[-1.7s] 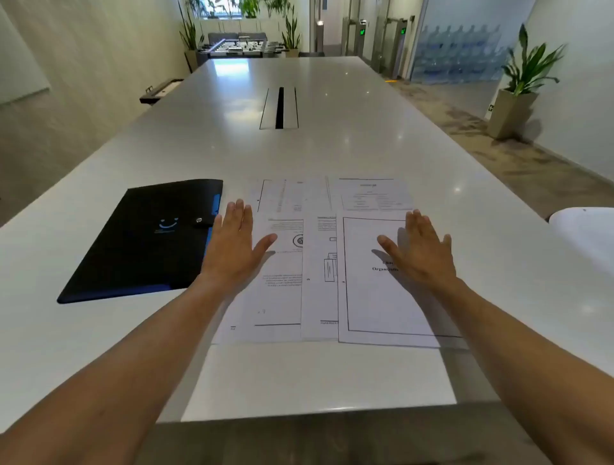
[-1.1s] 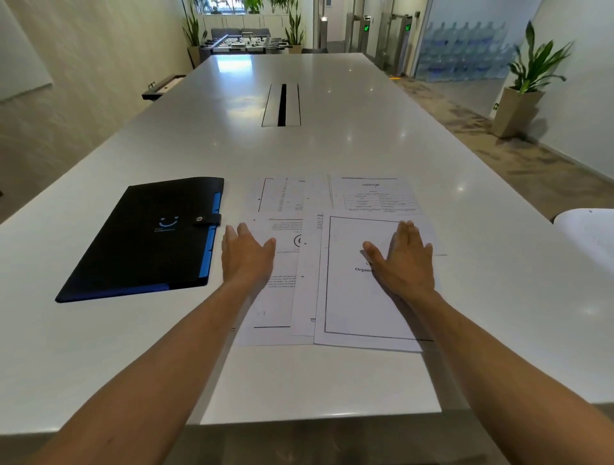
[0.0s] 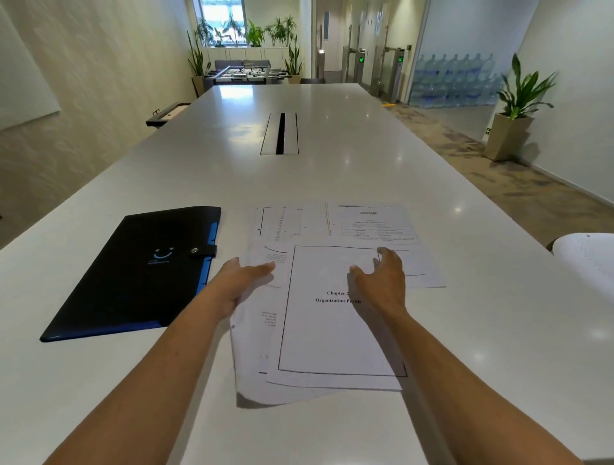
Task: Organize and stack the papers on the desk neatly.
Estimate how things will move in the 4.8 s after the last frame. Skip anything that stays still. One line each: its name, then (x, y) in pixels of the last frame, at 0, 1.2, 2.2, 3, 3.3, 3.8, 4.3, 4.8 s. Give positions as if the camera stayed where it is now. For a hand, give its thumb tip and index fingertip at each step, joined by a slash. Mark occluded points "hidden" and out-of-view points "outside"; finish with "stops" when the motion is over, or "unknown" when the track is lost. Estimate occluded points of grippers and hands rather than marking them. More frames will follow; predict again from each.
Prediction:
stack of white printed papers: (326, 302) (327, 299) (300, 310) (338, 241) (360, 252) (341, 257) (307, 269) (308, 273)
left hand: (276, 266)/(253, 262) (265, 276)/(257, 268) (267, 282)/(255, 264) (255, 194)/(244, 193) (262, 243)/(246, 240) (266, 242)/(240, 237) (279, 247)/(255, 248) (282, 258)/(273, 239)
right hand: (355, 266)/(381, 247) (354, 263)/(380, 256) (335, 261)/(346, 254) (375, 224)/(378, 211) (407, 236)/(411, 237) (384, 247)/(411, 241) (341, 257)/(362, 238) (348, 257)/(359, 245)

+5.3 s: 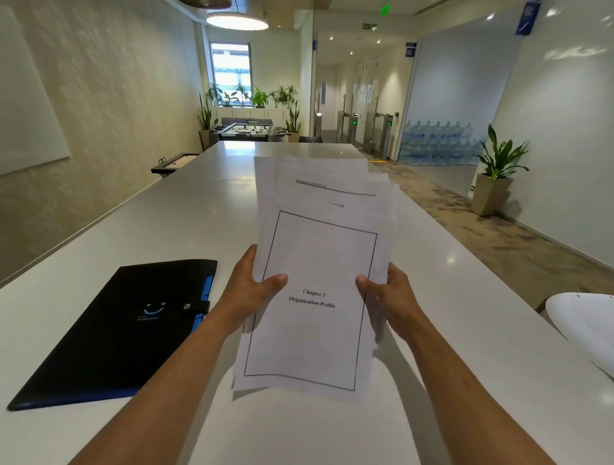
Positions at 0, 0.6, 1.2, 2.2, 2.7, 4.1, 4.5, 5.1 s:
stack of white printed papers: (315, 286) (326, 266) (326, 269) (328, 269) (329, 268) (331, 262) (332, 263) (340, 245)
left hand: (288, 275)/(277, 246) (302, 232)/(279, 207) (284, 244)/(262, 224) (292, 251)/(282, 234) (293, 265)/(278, 246) (300, 271)/(299, 262) (303, 279)/(299, 272) (326, 272)/(323, 264)
right hand: (358, 278)/(361, 262) (364, 252)/(379, 222) (370, 263)/(387, 238) (364, 273)/(367, 246) (360, 282)/(372, 254) (360, 292)/(362, 270) (357, 307)/(360, 287) (372, 290)/(374, 276)

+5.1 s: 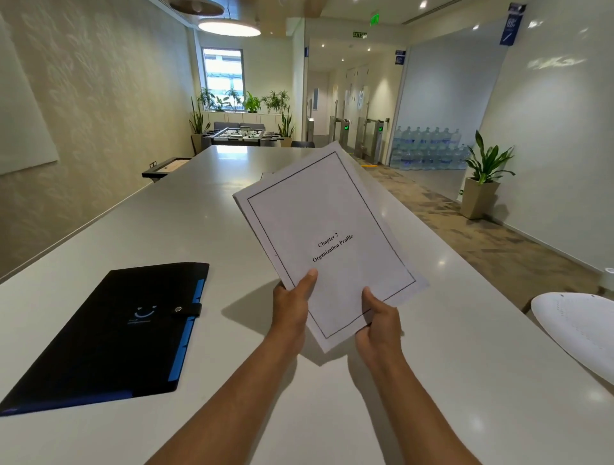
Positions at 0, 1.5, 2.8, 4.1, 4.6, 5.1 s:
stack of white printed papers: (330, 246) (324, 289) (341, 266) (326, 271) (322, 271) (319, 277)
left hand: (316, 273)/(314, 265) (273, 264)/(258, 225) (258, 259)/(249, 274) (285, 262)/(277, 246) (285, 296)/(274, 280) (281, 300)/(269, 277)
right hand: (361, 290)/(363, 276) (377, 268)/(409, 228) (404, 277)/(409, 266) (361, 274)/(368, 256) (351, 308)/(354, 288) (356, 314)/(364, 290)

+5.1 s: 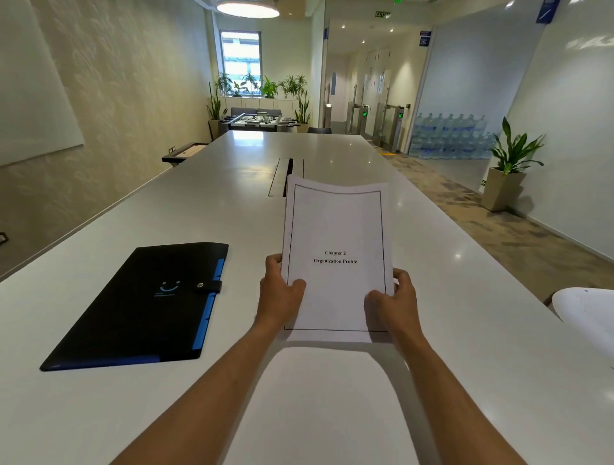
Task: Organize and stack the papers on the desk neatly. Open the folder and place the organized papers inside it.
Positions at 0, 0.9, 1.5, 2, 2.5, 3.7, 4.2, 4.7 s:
stack of white printed papers: (336, 260) (325, 303) (330, 303) stops
black and blue folder: (148, 301) (148, 301) (148, 301) (142, 306) (140, 306) (174, 283) (192, 284) (194, 283)
left hand: (299, 279)/(287, 257) (272, 297)/(265, 279) (185, 299)/(181, 283) (190, 305)/(187, 289) (206, 304)/(191, 289) (239, 278)/(219, 244) (237, 291)/(219, 236) (208, 271)/(234, 234)
right hand: (372, 296)/(381, 273) (348, 306)/(357, 290) (227, 292)/(231, 280) (193, 294)/(207, 289) (209, 284)/(211, 267) (256, 258)/(251, 254) (264, 262)/(262, 257) (266, 261)/(263, 255)

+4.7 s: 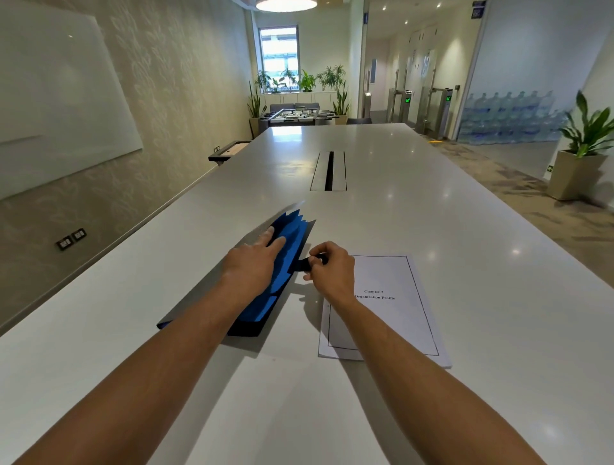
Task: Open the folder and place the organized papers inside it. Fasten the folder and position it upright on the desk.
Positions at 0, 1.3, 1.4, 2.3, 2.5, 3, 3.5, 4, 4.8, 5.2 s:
stack of white printed papers: (378, 302) (377, 302) (376, 302) (376, 302) (378, 301) (376, 302) (391, 238) (327, 271) (338, 300) (348, 351)
black and blue folder: (248, 278) (263, 291) (263, 290) (262, 291) (263, 290) (262, 290) (265, 288) (269, 286) (303, 298) (304, 299)
left hand: (258, 266)/(281, 230) (329, 310)/(301, 291) (329, 310)/(300, 292) (327, 309)/(299, 293) (327, 309)/(299, 293) (329, 308)/(298, 294) (288, 273)/(287, 274) (297, 271)/(298, 273) (336, 274)/(335, 268) (353, 293)/(357, 260)
right hand: (313, 257)/(310, 251) (402, 288)/(422, 294) (409, 286)/(422, 297) (398, 276)/(427, 278) (400, 272)/(416, 280) (414, 304)/(414, 298) (430, 257)/(443, 239) (360, 267)/(365, 248) (341, 279)/(355, 268) (380, 285)/(386, 268)

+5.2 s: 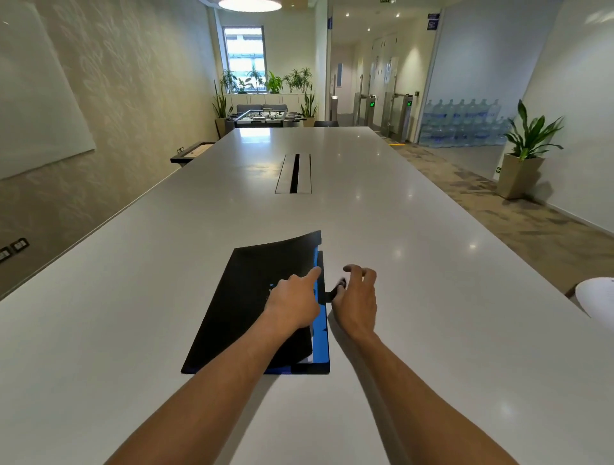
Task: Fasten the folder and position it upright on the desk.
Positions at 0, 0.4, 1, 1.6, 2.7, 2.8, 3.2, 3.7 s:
black and blue folder: (263, 306) (267, 305) (266, 306) (266, 305) (293, 247) (290, 236) (269, 221) (265, 219)
left hand: (313, 297)/(317, 263) (306, 301)/(304, 300) (306, 301)/(310, 293) (264, 290)/(251, 269) (259, 246)/(246, 235) (257, 240)/(246, 230) (242, 226)/(234, 219) (238, 221)/(231, 219)
right hand: (340, 287)/(346, 269) (315, 299)/(313, 289) (312, 303)/(309, 296) (325, 305)/(328, 300) (324, 254)/(336, 243) (320, 244)/(332, 233) (293, 229)/(303, 222) (284, 221)/(296, 217)

